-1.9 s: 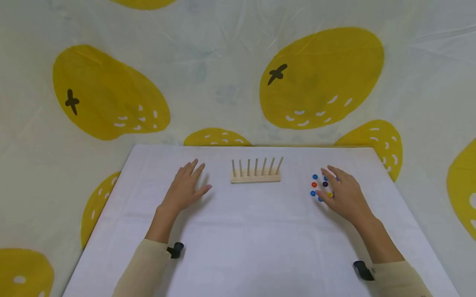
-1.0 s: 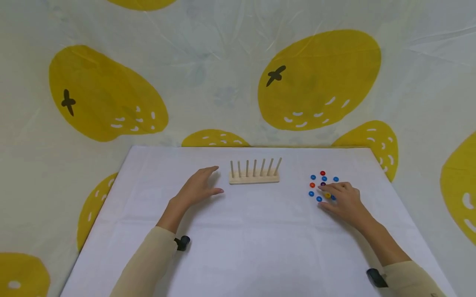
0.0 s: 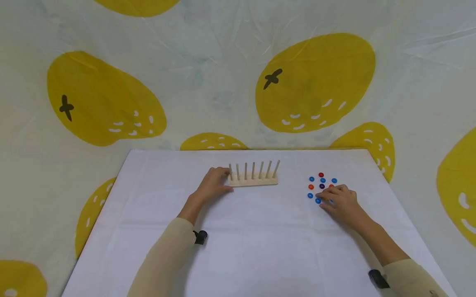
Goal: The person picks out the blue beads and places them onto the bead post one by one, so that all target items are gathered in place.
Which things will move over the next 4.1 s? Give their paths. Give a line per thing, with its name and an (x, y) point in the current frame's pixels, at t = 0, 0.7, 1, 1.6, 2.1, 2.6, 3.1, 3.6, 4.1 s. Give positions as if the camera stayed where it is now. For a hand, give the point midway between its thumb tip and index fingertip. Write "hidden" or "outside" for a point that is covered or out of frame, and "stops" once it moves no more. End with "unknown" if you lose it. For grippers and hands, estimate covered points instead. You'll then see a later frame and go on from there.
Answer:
blue bead: (318, 200) (318, 201) (318, 201) (312, 192) (298, 181) (274, 167) (254, 160) (242, 160) (231, 163)
right hand: (324, 203) (324, 204) (324, 203) (318, 195) (303, 184) (279, 169) (259, 163) (246, 162) (235, 164)

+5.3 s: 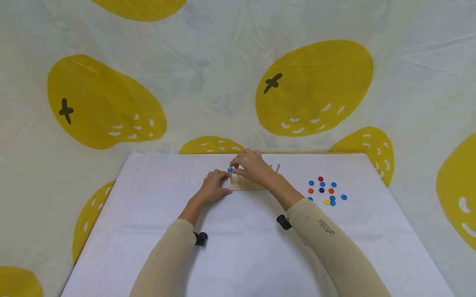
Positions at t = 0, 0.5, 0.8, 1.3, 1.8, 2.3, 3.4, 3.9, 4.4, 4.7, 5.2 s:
blue bead: (231, 170) (232, 183) stops
blue bead: (310, 199) (310, 199) (310, 199) (310, 199) (310, 199) (310, 199) (310, 199) (307, 193) (301, 182) (295, 173) (277, 165)
right hand: (236, 170) (238, 168) (251, 166) (282, 168) (306, 183) (316, 197) (315, 202) (312, 196) (306, 185) (300, 175) (282, 167)

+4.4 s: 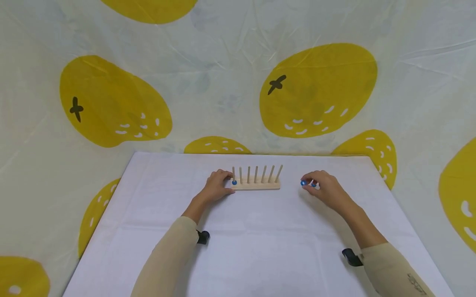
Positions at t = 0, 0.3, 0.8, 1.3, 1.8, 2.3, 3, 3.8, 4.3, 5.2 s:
blue bead: (303, 183) (297, 174) (279, 166) (260, 165) (247, 165) (235, 166) (234, 168) (234, 180) stops
right hand: (308, 186) (302, 176) (284, 167) (265, 167) (251, 167) (239, 168) (237, 170) (241, 169) (253, 166) (310, 176)

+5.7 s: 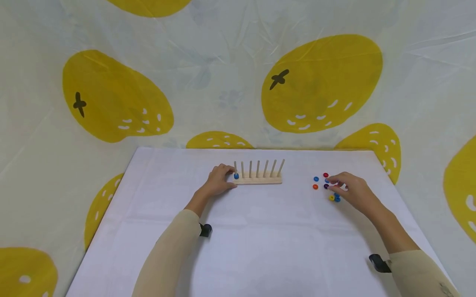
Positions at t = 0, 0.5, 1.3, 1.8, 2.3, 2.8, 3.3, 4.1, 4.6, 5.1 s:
blue bead: (337, 199) (337, 199) (337, 200) (336, 200) (337, 200) (332, 191) (322, 176) (277, 161) (255, 159) (240, 160)
right hand: (335, 186) (341, 200) (343, 203) (342, 203) (342, 204) (338, 195) (327, 180) (282, 163) (259, 161) (243, 162)

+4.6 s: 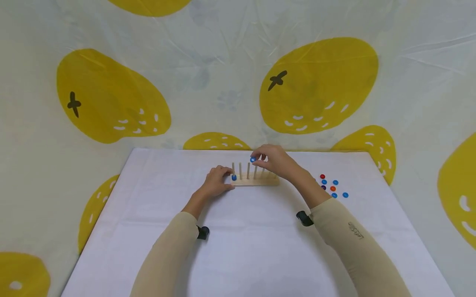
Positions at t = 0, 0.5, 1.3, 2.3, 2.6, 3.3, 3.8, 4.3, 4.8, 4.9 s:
blue bead: (253, 160) (238, 161) (234, 164) (234, 175) stops
right hand: (257, 162) (241, 163) (237, 166) (240, 166) (246, 163) (290, 167) (323, 181) (338, 192) (338, 198) (338, 198)

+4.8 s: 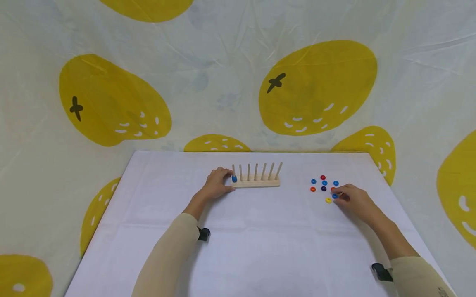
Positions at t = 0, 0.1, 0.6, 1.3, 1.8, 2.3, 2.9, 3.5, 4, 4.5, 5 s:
blue bead: (335, 196) (335, 196) (335, 196) (335, 196) (331, 190) (311, 179) (284, 167) (254, 164) (239, 162) (232, 164) (233, 167)
right hand: (338, 199) (338, 199) (339, 199) (339, 198) (335, 193) (318, 183) (289, 169) (258, 165) (243, 164) (237, 166) (238, 169)

